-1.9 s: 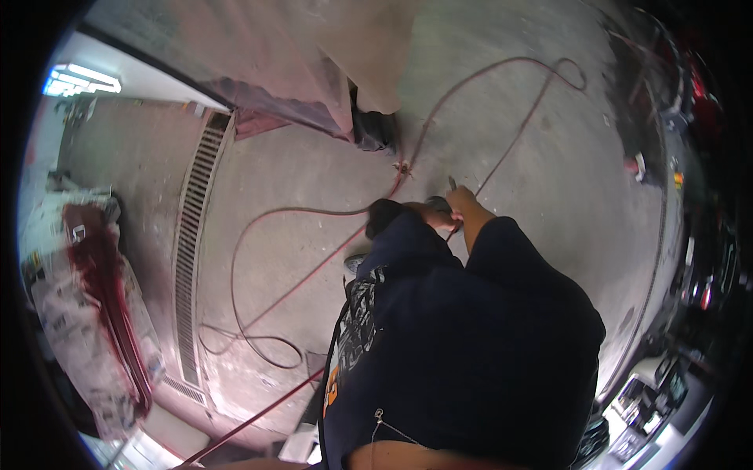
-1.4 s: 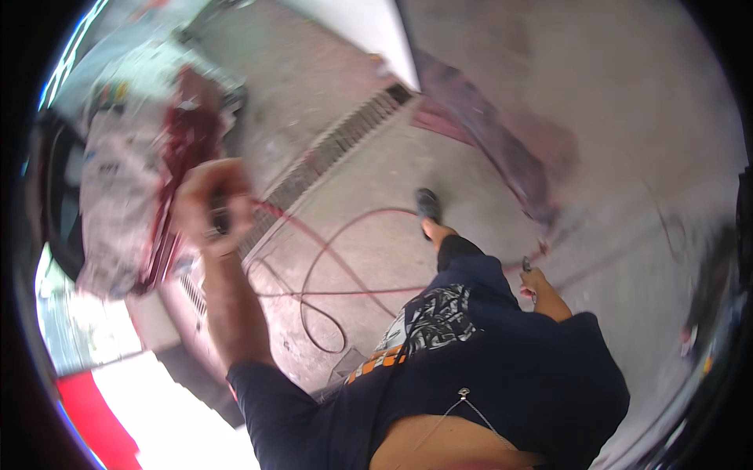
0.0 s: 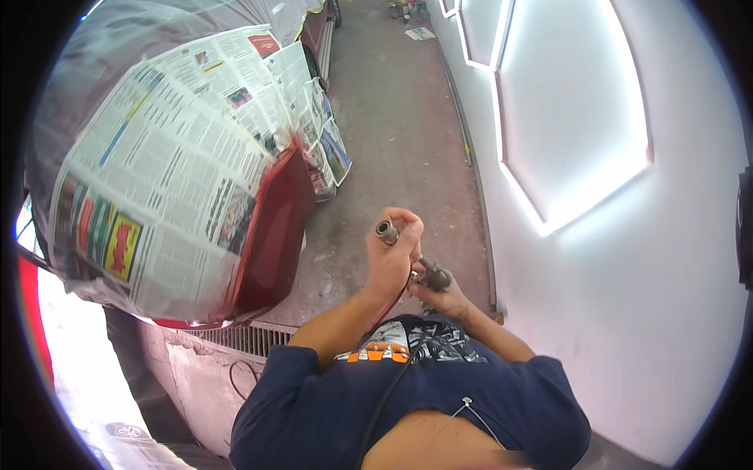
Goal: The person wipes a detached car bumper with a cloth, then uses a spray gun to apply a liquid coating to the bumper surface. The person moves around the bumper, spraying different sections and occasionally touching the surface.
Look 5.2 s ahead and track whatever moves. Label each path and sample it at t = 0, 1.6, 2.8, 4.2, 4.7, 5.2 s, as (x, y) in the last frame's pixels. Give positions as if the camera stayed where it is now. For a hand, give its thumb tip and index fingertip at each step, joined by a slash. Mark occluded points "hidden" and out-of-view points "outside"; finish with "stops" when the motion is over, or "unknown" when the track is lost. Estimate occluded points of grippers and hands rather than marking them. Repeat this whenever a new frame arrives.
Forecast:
red air hose: (393, 304) outside outside outside outside outside
metal spray gun: (432, 276) outside hidden hidden outside outside
left hand: (416, 220)/(413, 217) (387, 44)/(386, 54) (396, 19)/(391, 23) (383, 7)/(381, 11) (381, 13)/(379, 17) outside
right hand: (411, 285)/(406, 263) outside outside outside outside outside

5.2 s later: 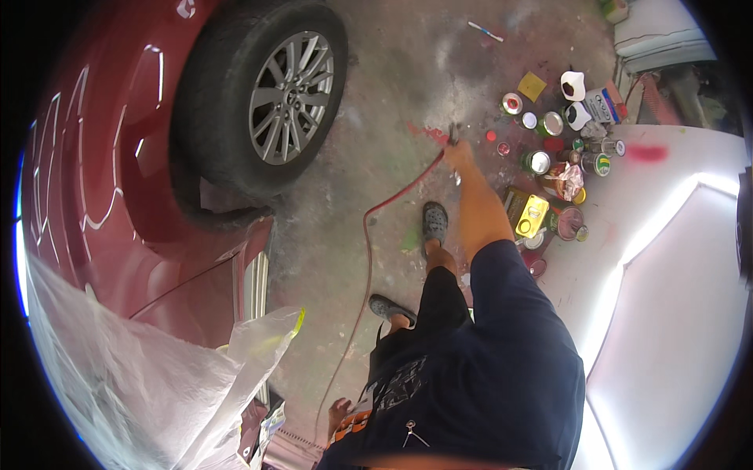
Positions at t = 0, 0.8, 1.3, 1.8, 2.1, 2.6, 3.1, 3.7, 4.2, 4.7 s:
red air hose: (367, 215) (464, 137) (464, 137) (464, 137) (464, 137) hidden hidden hidden hidden hidden
metal spray gun: (454, 159) (491, 225) (525, 199) (502, 117) (506, 96) (549, 23) (513, 71) outside outside outside
left hand: (351, 400)/(348, 397) (326, 314)/(323, 303) (330, 204)/(329, 192) (321, 77)/(319, 77) (341, 57)/(340, 60) outside outside outside outside outside
right hand: (446, 144)/(451, 141) (486, 249)/(488, 237) (517, 205)/(526, 199) (498, 122)/(503, 123) (502, 103)/(505, 105) (544, 21)/(551, 30) (506, 68)/(504, 76) outside outside outside

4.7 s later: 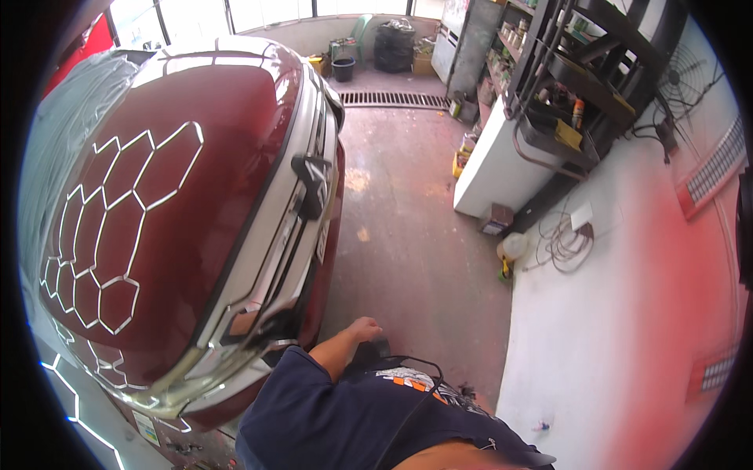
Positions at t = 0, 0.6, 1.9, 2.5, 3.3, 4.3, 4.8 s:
metal spray gun: (466, 391) (479, 246) (443, 92) (407, 55) (352, 36) (351, 34) hidden
left hand: (380, 331)/(376, 330) (379, 236)/(373, 239) (368, 90)/(362, 94) (348, 80)/(345, 86) (358, 58)/(359, 61) (391, 57)/(392, 62) (406, 68)/(407, 74)
right hand: (464, 401)/(469, 395) (479, 264)/(477, 263) (445, 108)/(446, 110) (410, 67)/(415, 69) (352, 46)/(354, 47) (351, 56)/(350, 59) (370, 51)/(371, 54)

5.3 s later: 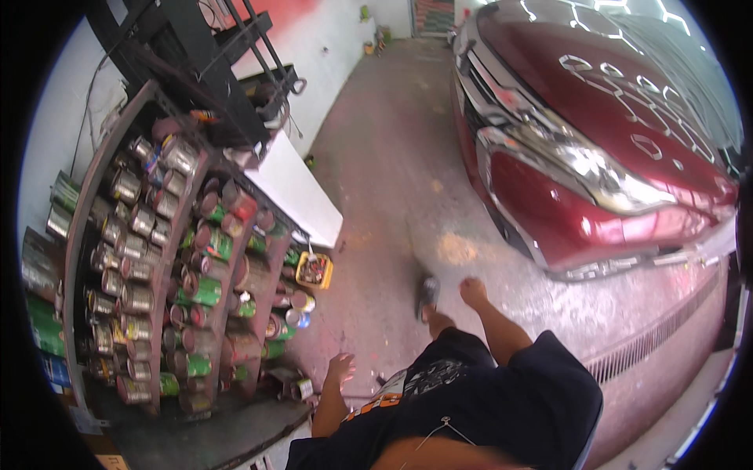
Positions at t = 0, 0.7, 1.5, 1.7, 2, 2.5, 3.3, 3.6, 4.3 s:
left hand: (352, 357)/(351, 356) (355, 209)/(353, 213) (350, 97)/(349, 102) (348, 88)/(348, 94) (371, 76)/(369, 82) (408, 19)/(406, 21) (478, 29)/(475, 30) (519, 29)/(516, 28) (535, 44)/(531, 44)
right hand: (462, 284)/(462, 286) (433, 180)/(431, 184) (412, 72)/(412, 75) (420, 46)/(420, 49) (426, 39)/(427, 42) (465, 10)/(465, 11) (537, 11)/(539, 11) (556, 16)/(556, 14) (601, 22)/(601, 21)

